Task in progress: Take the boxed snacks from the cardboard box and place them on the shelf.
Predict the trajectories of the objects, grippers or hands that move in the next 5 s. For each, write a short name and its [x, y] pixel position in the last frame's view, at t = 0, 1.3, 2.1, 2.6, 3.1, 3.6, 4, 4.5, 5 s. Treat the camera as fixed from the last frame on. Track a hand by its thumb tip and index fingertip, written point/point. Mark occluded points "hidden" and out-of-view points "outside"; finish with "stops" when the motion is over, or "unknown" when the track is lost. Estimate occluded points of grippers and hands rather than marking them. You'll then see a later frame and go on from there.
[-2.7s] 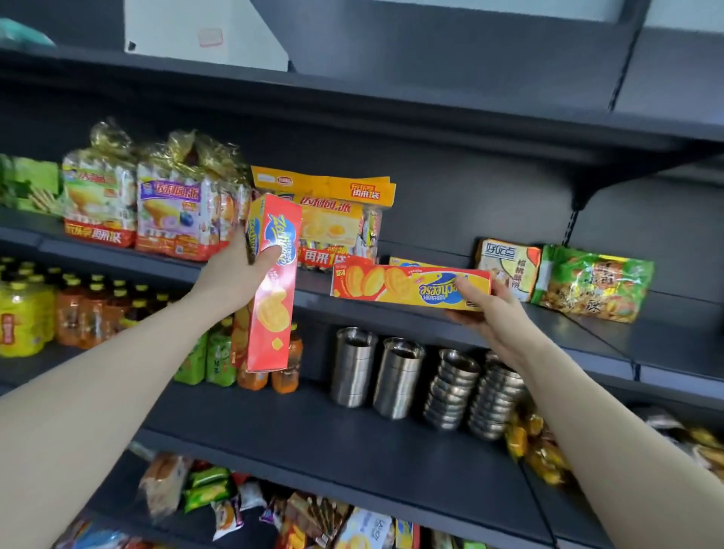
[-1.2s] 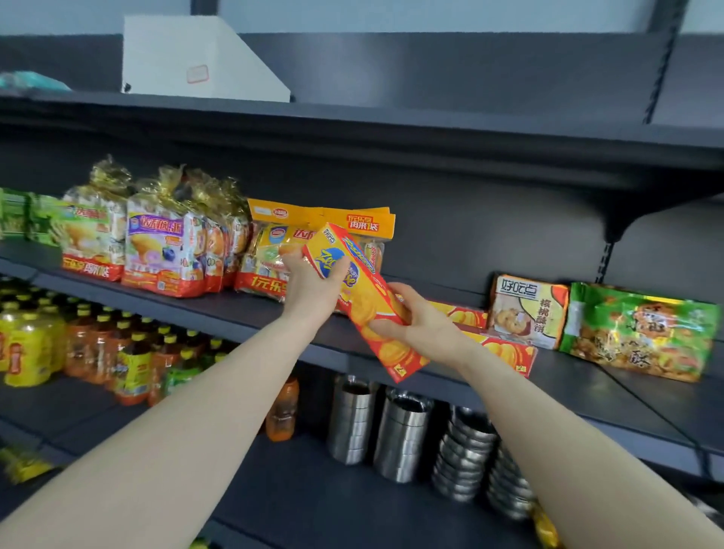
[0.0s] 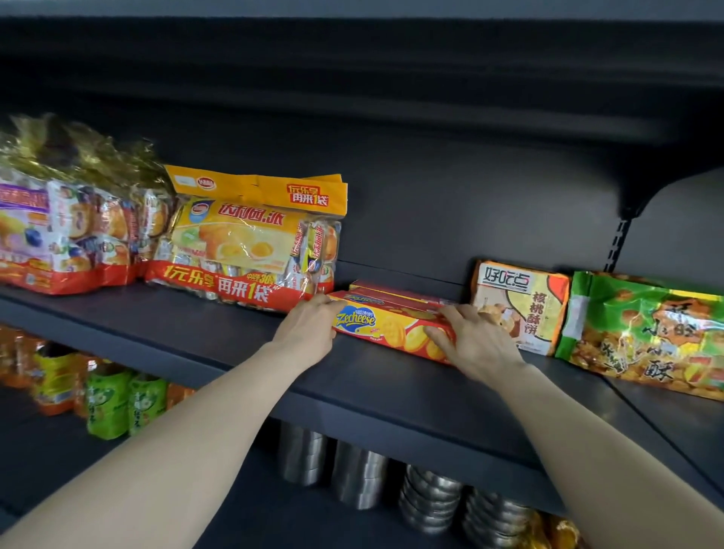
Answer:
left hand: [330, 325]/[343, 292] outside outside outside outside outside outside outside outside
right hand: [427, 327]/[441, 309] outside outside outside outside outside outside outside [161, 426]/[242, 382]

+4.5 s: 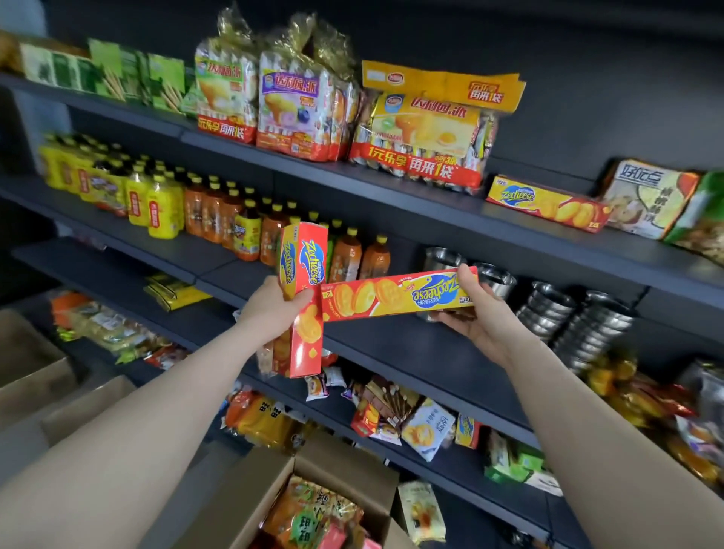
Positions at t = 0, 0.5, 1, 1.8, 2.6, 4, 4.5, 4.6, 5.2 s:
red and yellow Zecheese biscuit box: [303, 298] [352, 256] [428, 182] [451, 161] [551, 216] hidden hidden hidden hidden
red and yellow Zecheese biscuit box: [396, 294] [518, 260] [575, 195] [584, 183] [584, 183] hidden hidden hidden hidden
left hand: [311, 288]/[289, 287] [363, 245]/[350, 228] [439, 157]/[417, 163] [482, 138]/[423, 145] [477, 193]/[472, 177] [354, 347]/[358, 324] outside/[304, 530] outside/[305, 544] outside/[314, 536]
right hand: [458, 267]/[448, 283] [522, 200]/[532, 194] [528, 191]/[525, 166] [456, 192]/[464, 166] [584, 219]/[573, 190] [437, 367]/[437, 348] outside/[370, 528] outside/[371, 547] [351, 547]/[368, 541]

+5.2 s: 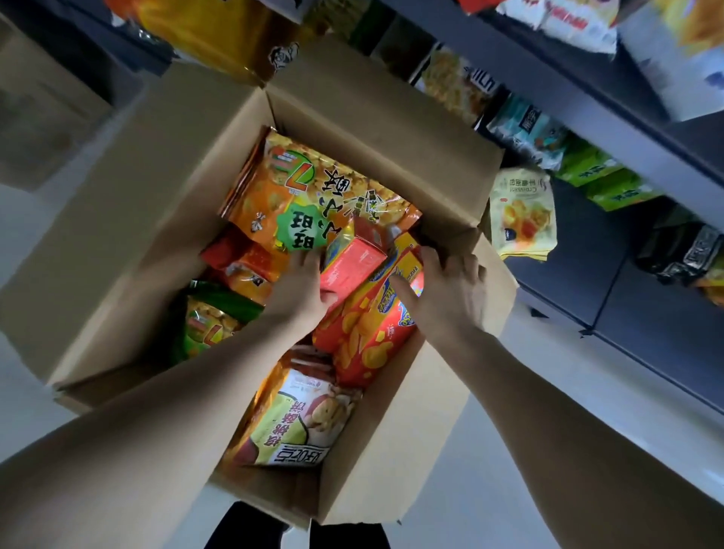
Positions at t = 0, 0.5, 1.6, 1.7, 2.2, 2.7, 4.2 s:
red and yellow Zecheese biscuit box: [353, 263] [279, 261] hidden hidden hidden hidden hidden
red and yellow Zecheese biscuit box: [382, 323] [383, 308] hidden hidden hidden hidden hidden
left hand: [338, 296]/[321, 244] [289, 283]/[250, 253] unknown
right hand: [393, 276]/[426, 264] [369, 293]/[429, 256] unknown

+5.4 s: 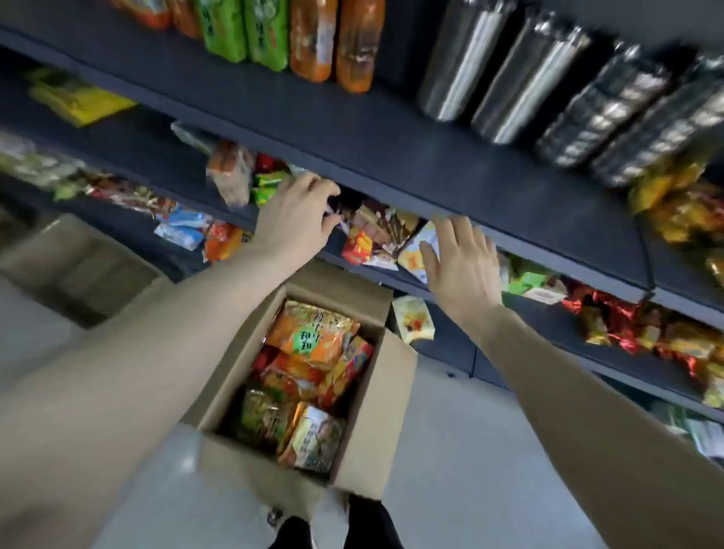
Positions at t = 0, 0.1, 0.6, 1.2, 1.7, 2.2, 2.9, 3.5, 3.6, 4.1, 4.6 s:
red and yellow Zecheese biscuit box: [345, 371] [345, 371] [345, 371] [345, 369] [289, 347] [302, 350] [316, 327] outside outside outside outside
left hand: [336, 216]/[333, 191] [323, 265]/[320, 244] [307, 396]/[304, 383] [337, 394]/[324, 377] [308, 361]/[297, 369] [300, 379]/[289, 377] [252, 330]/[259, 328] [283, 9]/outside outside outside outside
right hand: [428, 243]/[439, 218] [397, 291]/[404, 268] [369, 366]/[372, 356] [357, 341]/[358, 332] [342, 351]/[344, 337] [324, 369]/[328, 346] [353, 328]/[343, 319] [623, 25]/outside outside outside outside

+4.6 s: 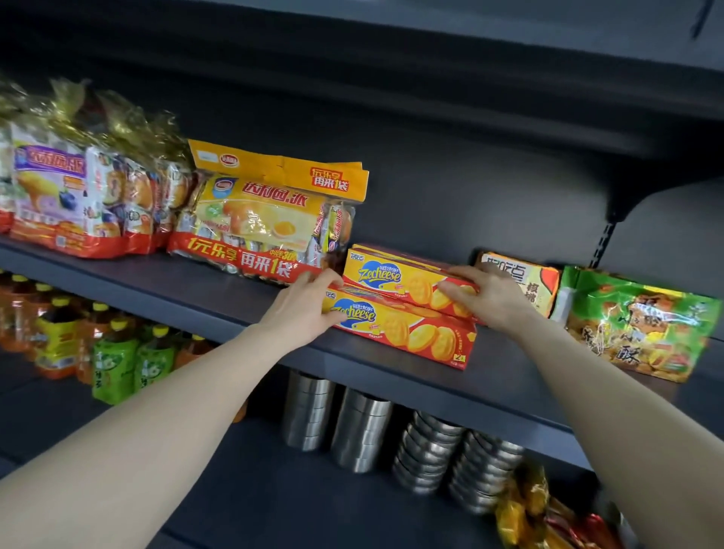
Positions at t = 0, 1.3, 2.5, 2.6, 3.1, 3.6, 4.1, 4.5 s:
left hand: [346, 313]/[343, 284] outside outside outside outside outside outside outside
right hand: [440, 284]/[446, 272] outside outside outside outside outside outside outside

